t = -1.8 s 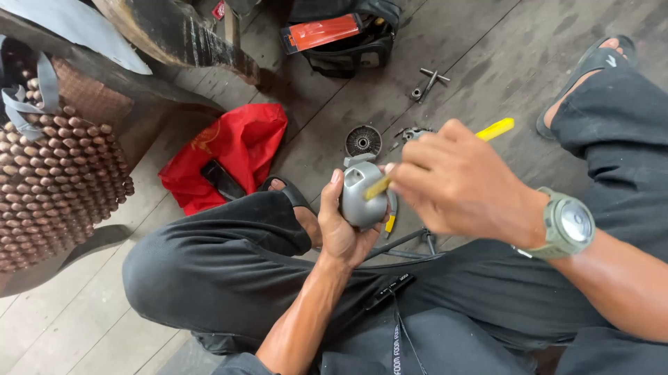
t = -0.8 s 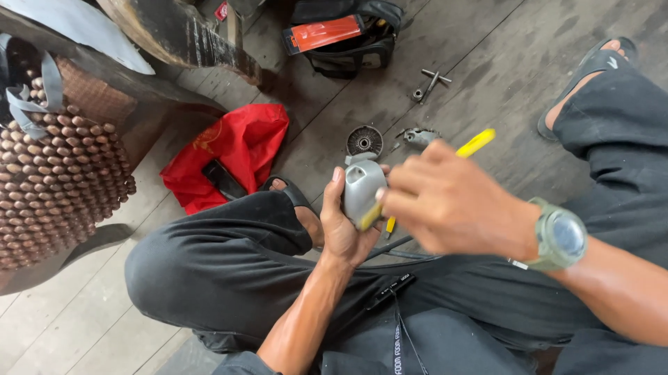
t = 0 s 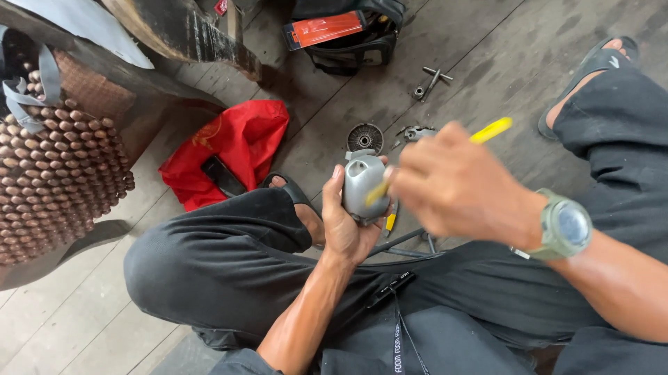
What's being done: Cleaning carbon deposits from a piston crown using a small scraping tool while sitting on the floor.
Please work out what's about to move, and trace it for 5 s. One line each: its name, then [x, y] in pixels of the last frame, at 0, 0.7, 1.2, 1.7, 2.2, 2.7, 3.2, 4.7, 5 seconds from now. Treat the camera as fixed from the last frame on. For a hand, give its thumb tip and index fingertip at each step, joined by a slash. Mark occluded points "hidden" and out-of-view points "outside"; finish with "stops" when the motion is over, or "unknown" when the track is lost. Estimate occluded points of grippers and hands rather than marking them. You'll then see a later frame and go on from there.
yellow-handled brush: [487, 132] [475, 142] [499, 124] [472, 146] [499, 121] [471, 144] [491, 128] [488, 128] [497, 122]
left hand: [338, 166]/[382, 161] [346, 168]/[376, 161] [344, 168]/[367, 164] [342, 165]/[378, 158] [343, 166]/[375, 160] [342, 166]/[370, 158] [337, 167]/[361, 158] [342, 169]/[351, 166] [343, 169]/[356, 167]
right hand: [402, 180]/[407, 187] [392, 194]/[406, 202] [398, 173]/[407, 169] [389, 195]/[402, 201] [396, 167]/[415, 167] [389, 191]/[403, 199] [396, 171]/[414, 177] [396, 171]/[410, 177] [399, 162]/[421, 171]

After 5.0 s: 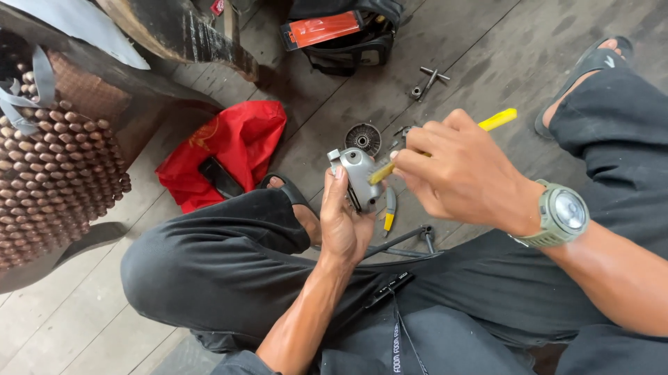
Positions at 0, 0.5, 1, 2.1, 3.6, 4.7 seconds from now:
yellow-handled brush: [495, 122] [470, 142] [489, 127] [482, 129] [480, 135] [474, 141]
right hand: [397, 162]/[419, 171] [387, 190]/[403, 198] [397, 171]/[411, 181] [393, 176]/[414, 180] [393, 184]/[405, 193] [388, 192]/[406, 200]

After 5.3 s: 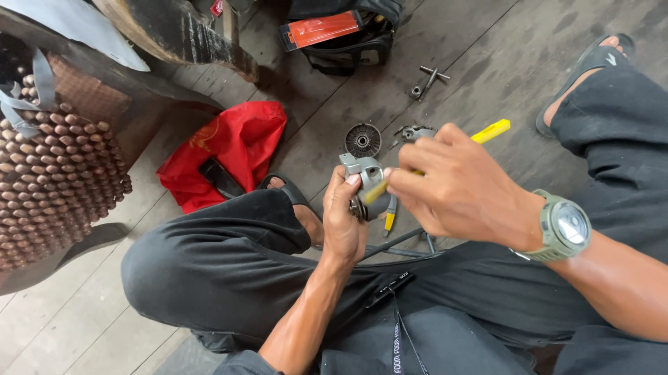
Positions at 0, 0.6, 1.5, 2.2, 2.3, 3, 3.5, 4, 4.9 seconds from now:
grey metal gear housing: [368, 185] [373, 193] [379, 198] [376, 200] stops
yellow-handled brush: [487, 133] [492, 128] [497, 122] [502, 113] [492, 121] [481, 129] [497, 114] [474, 132] [480, 124]
left hand: [355, 177]/[356, 181] [358, 181]/[367, 176] [366, 188]/[386, 169] [360, 190]/[381, 175] [361, 191]/[384, 175] [364, 190]/[383, 170] [356, 187]/[379, 170] stops
right hand: [392, 180]/[404, 185] [393, 178]/[409, 179] [399, 181]/[408, 178] [410, 168]/[413, 168] [403, 180]/[405, 178] [403, 187]/[406, 186] [411, 172]/[416, 174] [398, 194]/[406, 194] [399, 184]/[407, 181]

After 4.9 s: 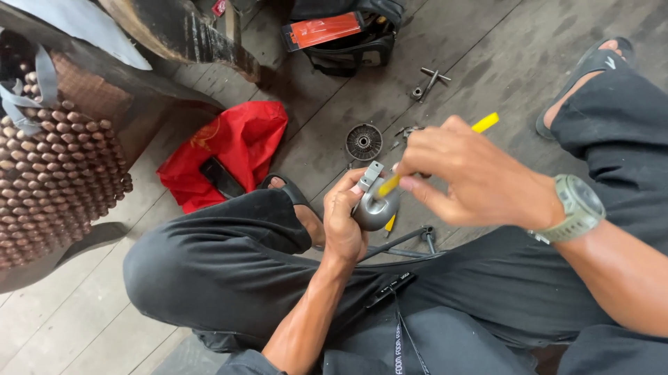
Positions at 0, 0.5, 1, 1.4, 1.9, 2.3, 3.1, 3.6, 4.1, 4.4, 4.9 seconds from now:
grey metal gear housing: [375, 201] [369, 199] [370, 198] [370, 198] [367, 198] [365, 197] [361, 194] stops
yellow-handled brush: [482, 125] [476, 129] [480, 126] [477, 131] [470, 135] [473, 133] [475, 130] [474, 131] [461, 144] [469, 136] [461, 144]
left hand: [360, 189]/[381, 175] [350, 184]/[373, 172] [349, 184]/[374, 176] [350, 184]/[372, 175] [347, 183]/[370, 174] [345, 183]/[368, 172] [338, 181]/[364, 170] stops
right hand: [401, 184]/[410, 181] [397, 189]/[400, 188] [398, 184]/[401, 181] [395, 191]/[402, 186] [392, 198]/[400, 195] [394, 194]/[400, 189] [392, 187]/[402, 182] [392, 189]/[404, 186] [383, 207]/[398, 205] [388, 195]/[400, 191] [383, 205]/[399, 205]

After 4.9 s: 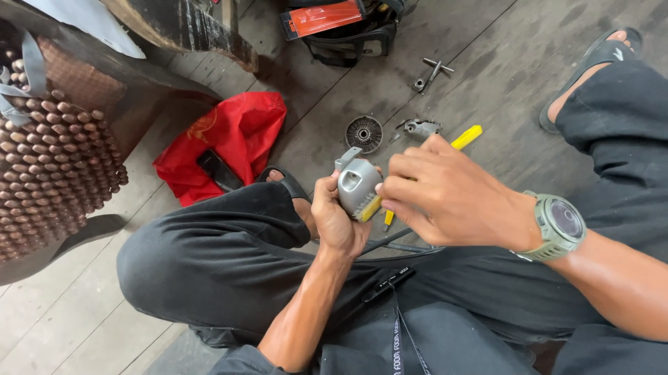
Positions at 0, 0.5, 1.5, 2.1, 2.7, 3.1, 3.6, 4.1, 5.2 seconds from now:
yellow-handled brush: [464, 139] [469, 133] [477, 129] [468, 139] [485, 126] [485, 128] [473, 139] stops
left hand: [337, 173]/[362, 164] [336, 174]/[361, 163] [337, 174]/[367, 164] [336, 173]/[361, 164] [336, 171]/[349, 172] [335, 171]/[356, 165] [336, 171]/[358, 163] [337, 168]/[344, 177] [337, 168]/[343, 175]
right hand: [383, 201]/[400, 201] [385, 197]/[403, 195] [390, 188]/[401, 183] [383, 196]/[400, 197] [391, 177]/[400, 173] [391, 181]/[400, 177] [384, 190]/[399, 193] [387, 194]/[401, 200] [388, 188]/[400, 194]

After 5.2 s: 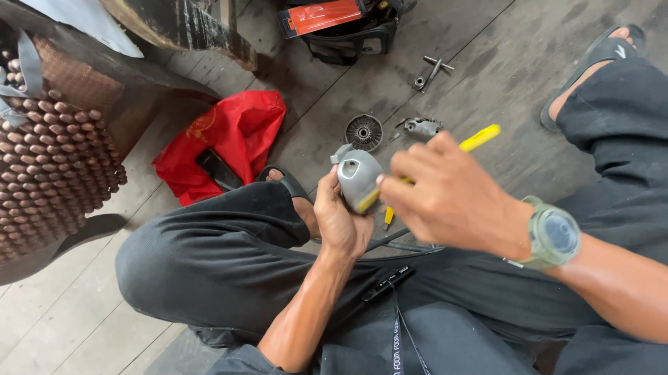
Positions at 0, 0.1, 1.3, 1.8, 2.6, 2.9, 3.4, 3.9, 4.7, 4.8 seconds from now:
left hand: [338, 167]/[344, 174] [337, 166]/[346, 176] [337, 164]/[352, 174] [336, 163]/[351, 173] [335, 162]/[351, 171] [335, 163]/[351, 172] [335, 160]/[353, 166] stops

